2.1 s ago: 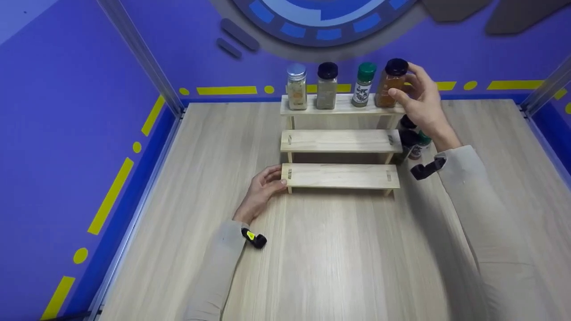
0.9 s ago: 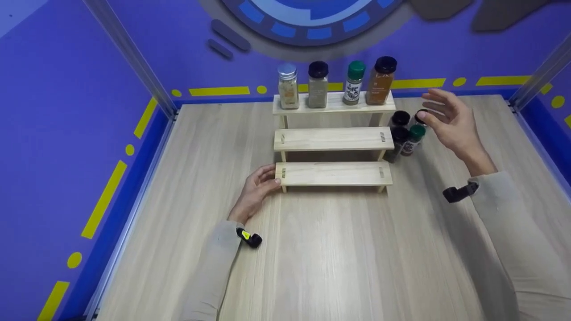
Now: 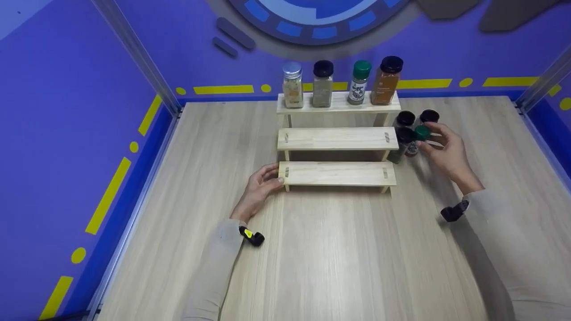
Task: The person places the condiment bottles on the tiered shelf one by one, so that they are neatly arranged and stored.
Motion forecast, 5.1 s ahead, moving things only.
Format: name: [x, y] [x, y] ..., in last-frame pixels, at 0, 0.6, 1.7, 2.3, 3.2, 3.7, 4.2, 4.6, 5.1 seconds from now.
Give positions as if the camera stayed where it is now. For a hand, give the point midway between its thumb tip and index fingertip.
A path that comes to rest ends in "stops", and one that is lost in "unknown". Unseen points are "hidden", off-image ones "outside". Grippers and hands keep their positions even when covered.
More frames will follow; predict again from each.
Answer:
small green-capped bottle of red spice: [417, 141] [417, 142] [434, 128] [432, 116] [372, 108] [342, 108] [321, 108] [307, 109] [295, 119]
right hand: [422, 137] [418, 145] [434, 133] [431, 121] [375, 113] [346, 113] [325, 113] [311, 116] [300, 124]

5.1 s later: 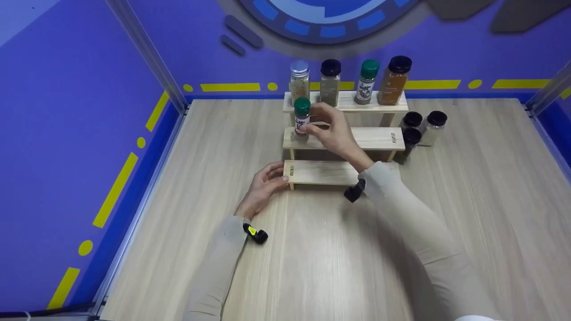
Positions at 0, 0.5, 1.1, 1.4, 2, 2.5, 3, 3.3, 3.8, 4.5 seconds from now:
right hand: [306, 122] [303, 126] [304, 128] [303, 128] [316, 125] [344, 119] [374, 116] [391, 117] [413, 126] [416, 139]

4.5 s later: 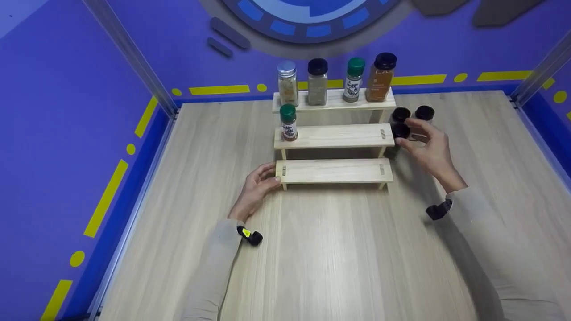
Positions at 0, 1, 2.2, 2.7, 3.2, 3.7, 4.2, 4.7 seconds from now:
black-capped bottle of dark green herbs: [397, 141] [397, 140] [409, 136] [423, 124] [410, 116] [399, 114] [380, 112] [364, 106]
right hand: [405, 134] [400, 144] [416, 137] [432, 126] [418, 115] [407, 114] [388, 111] [372, 107]

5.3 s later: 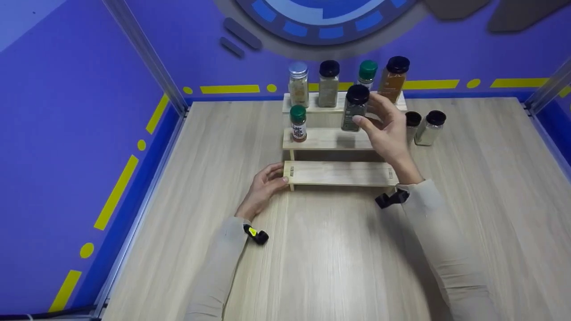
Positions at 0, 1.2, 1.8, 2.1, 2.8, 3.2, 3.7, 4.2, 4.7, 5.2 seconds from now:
black-capped bottle of dark green herbs: [354, 108] [329, 121] stops
right hand: [361, 110] [335, 120] [336, 123] [336, 123] [353, 116] [387, 103] [425, 96] [440, 102] [440, 114] [434, 124]

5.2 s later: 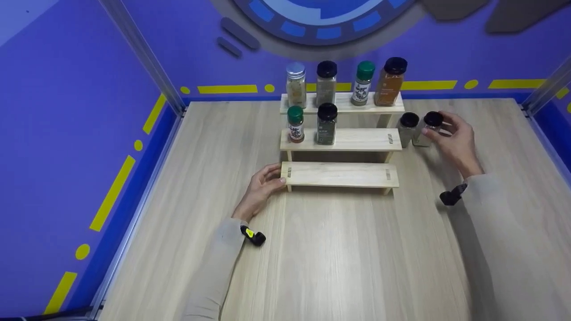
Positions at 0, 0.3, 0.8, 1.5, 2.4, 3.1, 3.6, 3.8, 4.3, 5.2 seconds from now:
black-capped bottle of pale powder: [427, 129] [428, 130] [428, 129] [430, 127] [446, 108] [438, 102] [404, 106] [394, 108] [380, 113] [365, 124]
right hand: [432, 125] [429, 129] [427, 133] [429, 129] [446, 111] [437, 105] [406, 109] [396, 112] [382, 116] [368, 126]

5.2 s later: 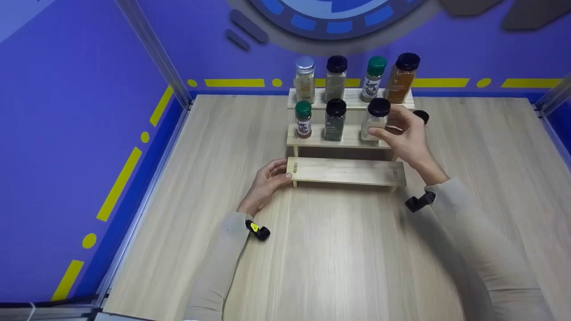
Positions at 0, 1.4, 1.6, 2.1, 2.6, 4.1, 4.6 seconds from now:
black-capped bottle of gray-brown spice: [420, 119] [420, 119] [420, 119] [420, 119] [416, 128] [427, 119] [440, 110]
right hand: [377, 123] [404, 104] [420, 99] [431, 107] [423, 125] [426, 121] [439, 112]

